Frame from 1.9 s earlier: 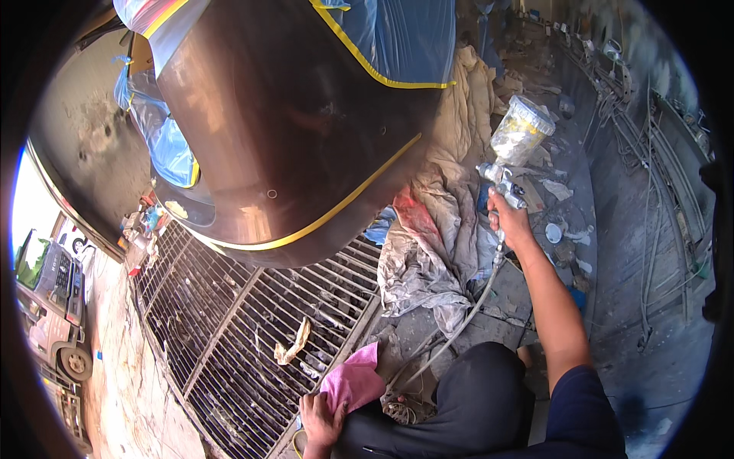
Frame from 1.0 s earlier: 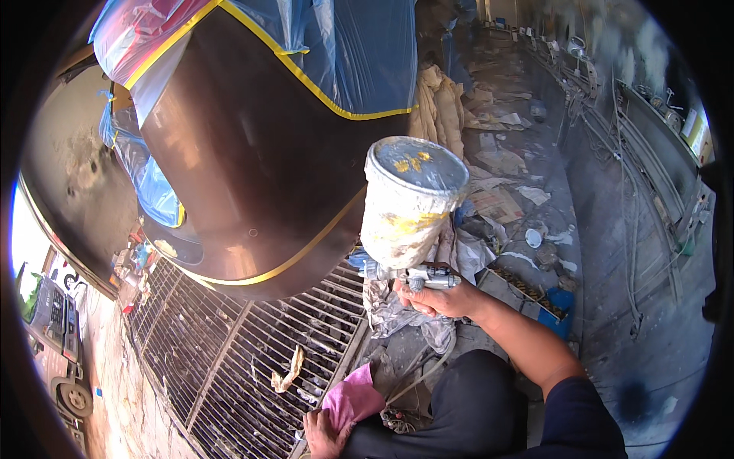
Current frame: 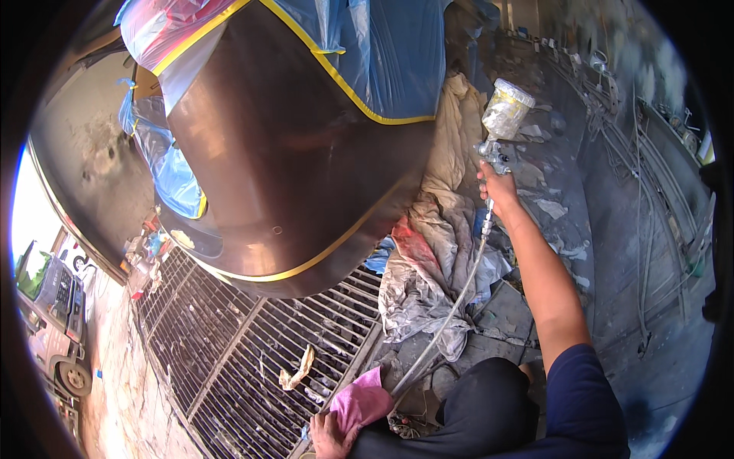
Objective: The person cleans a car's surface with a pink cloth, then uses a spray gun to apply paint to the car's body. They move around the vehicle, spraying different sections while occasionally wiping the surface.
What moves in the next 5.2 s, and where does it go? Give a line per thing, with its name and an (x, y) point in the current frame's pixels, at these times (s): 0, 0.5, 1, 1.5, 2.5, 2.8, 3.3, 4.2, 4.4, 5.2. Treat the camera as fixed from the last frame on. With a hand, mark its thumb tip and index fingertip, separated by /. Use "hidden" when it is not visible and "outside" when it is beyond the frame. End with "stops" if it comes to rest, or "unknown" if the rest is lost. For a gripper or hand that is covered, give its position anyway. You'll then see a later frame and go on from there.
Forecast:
spray gun with paint cup: (500, 132) (482, 155) (408, 189) (508, 120) (447, 49) (291, 51) outside (173, 188) (212, 117) (264, 360)
pink cloth: (361, 402) (360, 403) (359, 405) (358, 407) (354, 407) (353, 408) (351, 408) (343, 416) stops
right hand: (479, 164)/(480, 169) (458, 214)/(458, 221) (392, 280)/(393, 282) (464, 184)/(466, 195) (404, 145)/(406, 159) (292, 189)/(298, 198) (340, 35)/(348, 51) (218, 271)/(234, 247) (260, 219)/(279, 196) (340, 365)/(326, 345)

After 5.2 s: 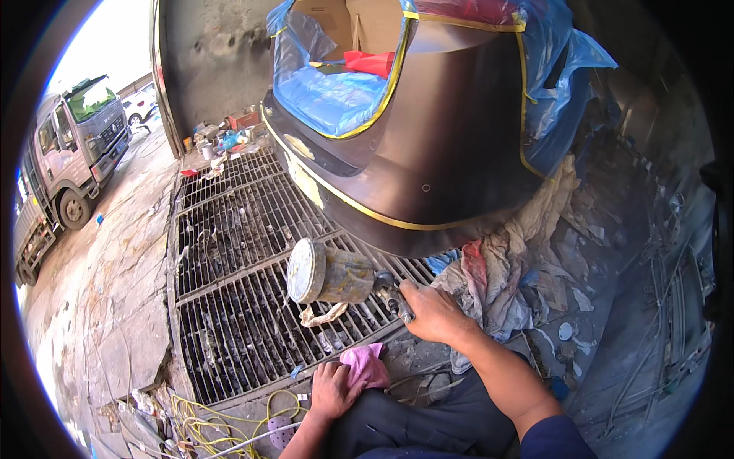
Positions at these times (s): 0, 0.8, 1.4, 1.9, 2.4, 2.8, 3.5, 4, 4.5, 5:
spray gun with paint cup: (347, 280) (374, 285) (383, 292) (291, 269) (318, 293) (400, 309) (374, 210) (365, 163) (310, 134) (278, 128)
pink cloth: (365, 366) (370, 366) (367, 365) (365, 369) (324, 407) (320, 391) (133, 361) (109, 246) (160, 178) (169, 177)
left hand: (366, 381)/(350, 369) (372, 383)/(356, 369) (375, 385)/(360, 368) (379, 397)/(360, 375) (349, 443)/(333, 417) (315, 425)/(296, 405) (116, 370)/(115, 377) (94, 247)/(95, 255) (143, 172)/(138, 181) (154, 168)/(157, 175)
right hand: (414, 314)/(413, 293) (426, 320)/(428, 296) (417, 329)/(419, 306) (342, 293)/(337, 273) (360, 297)/(346, 276) (437, 309)/(425, 285) (360, 245)/(368, 245) (325, 187)/(328, 198) (281, 144)/(278, 153) (249, 132)/(251, 139)

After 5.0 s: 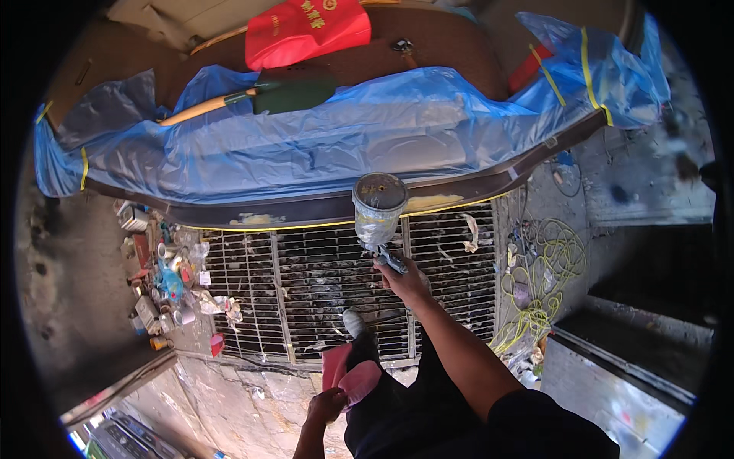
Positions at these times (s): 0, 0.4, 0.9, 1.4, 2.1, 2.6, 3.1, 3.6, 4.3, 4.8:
spray gun with paint cup: (377, 220) (501, 244) (491, 225) (379, 219) (534, 215) (378, 259) (464, 261) (382, 283) (458, 253) (428, 253)
pink cloth: (350, 373) (329, 378) (357, 385) (352, 383) (353, 382) (360, 381) (362, 378) stops
left hand: (345, 397)/(340, 392) (334, 395)/(328, 391) (359, 410)/(353, 405) (353, 409)/(346, 403) (357, 407)/(350, 401) (365, 400)/(358, 395) (369, 399)/(365, 395) stops
right hand: (378, 261)/(377, 261) (474, 272)/(475, 269) (465, 257)/(465, 256) (376, 266)/(378, 262) (499, 242)/(498, 244) (391, 295)/(392, 282) (456, 281)/(464, 269) (411, 284)/(415, 279) (447, 272)/(454, 265) (419, 274)/(427, 267)

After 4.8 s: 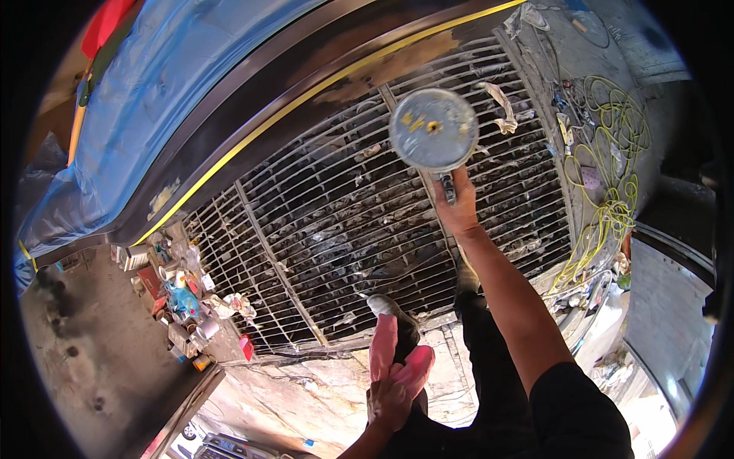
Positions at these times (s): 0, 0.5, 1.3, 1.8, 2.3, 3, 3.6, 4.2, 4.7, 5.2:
spray gun with paint cup: (436, 139) (317, 244) (430, 154) (209, 265) (187, 286) (166, 218) (154, 168) (169, 159) (92, 234) (67, 252)
pink cloth: (397, 358) (392, 362) (349, 371) (291, 404) (242, 387) (247, 415) (257, 414) (247, 414) (232, 415) (231, 405)
left hand: (409, 393)/(405, 389) (410, 396)/(404, 391) (357, 407)/(357, 402) (293, 424)/(292, 419) (263, 411)/(262, 408) (252, 431)/(254, 427) (260, 433)/(261, 429) (255, 433)/(258, 430) (233, 430)/(235, 429) (231, 420)/(233, 418)
right hand: (435, 179)/(442, 163) (359, 235)/(352, 221) (412, 214)/(429, 190) (236, 284)/(228, 273) (204, 305)/(197, 290) (186, 272)/(192, 267) (172, 227)/(177, 235) (189, 225)/(194, 224) (112, 273)/(117, 271) (90, 284)/(94, 287)

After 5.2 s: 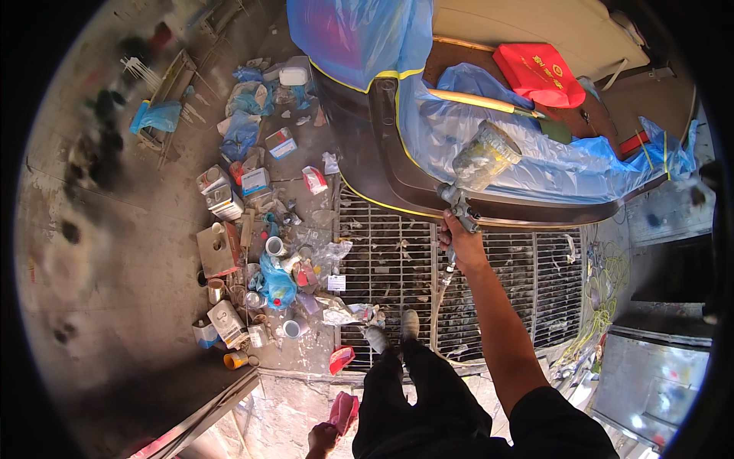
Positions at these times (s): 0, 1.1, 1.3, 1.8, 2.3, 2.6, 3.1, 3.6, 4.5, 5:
spray gun with paint cup: (475, 172) (342, 246) (395, 244) (302, 208) (377, 243) (366, 232) (336, 228) (278, 195) (311, 158) (456, 147)
pink cloth: (343, 412) (310, 405) (290, 388) (254, 372) (262, 369) (261, 377) (265, 369) (262, 375) (261, 369) (265, 367)
left hand: (337, 430)/(335, 429) (312, 416)/(306, 417) (289, 410)/(286, 410) (249, 389)/(248, 387) (250, 391)/(249, 388) (250, 391)/(250, 391) (254, 393)/(252, 391) (249, 386)/(249, 385) (249, 379)/(250, 378) (248, 376)/(250, 376)
right hand: (446, 213)/(446, 219) (365, 280)/(371, 263) (391, 278)/(400, 273) (314, 246)/(322, 235) (363, 270)/(368, 268) (349, 261)/(358, 256) (330, 254)/(340, 243) (291, 232)/(296, 208) (289, 204)/(297, 180) (373, 178)/(369, 175)

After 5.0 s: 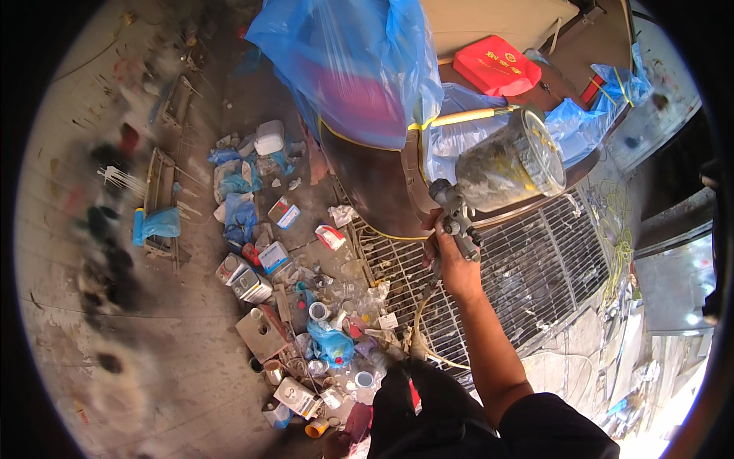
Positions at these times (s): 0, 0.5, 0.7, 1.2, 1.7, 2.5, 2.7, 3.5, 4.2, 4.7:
spray gun with paint cup: (493, 178) (475, 221) (494, 246) (443, 271) (351, 287) (377, 251) (348, 244) (403, 258) (316, 173) (340, 190)
pink cloth: (359, 422) (361, 424) (360, 425) (373, 392) (377, 390) (374, 386) (374, 387) (362, 375) (350, 362) (357, 364)
left hand: (347, 436)/(348, 436) (351, 444)/(350, 442) (357, 440)/(352, 438) (392, 411)/(389, 405) (394, 414)/(390, 411) (395, 411)/(390, 407) (394, 410)/(390, 407) (386, 392)/(382, 389) (374, 374)/(370, 371) (372, 381)/(367, 384)
right hand: (439, 225)/(431, 223) (450, 254)/(450, 262) (463, 272)/(462, 277) (443, 299)/(451, 287) (376, 299)/(374, 283) (391, 273)/(394, 269) (369, 267)/(371, 260) (402, 284)/(409, 281) (323, 200)/(331, 193) (333, 222)/(338, 218)

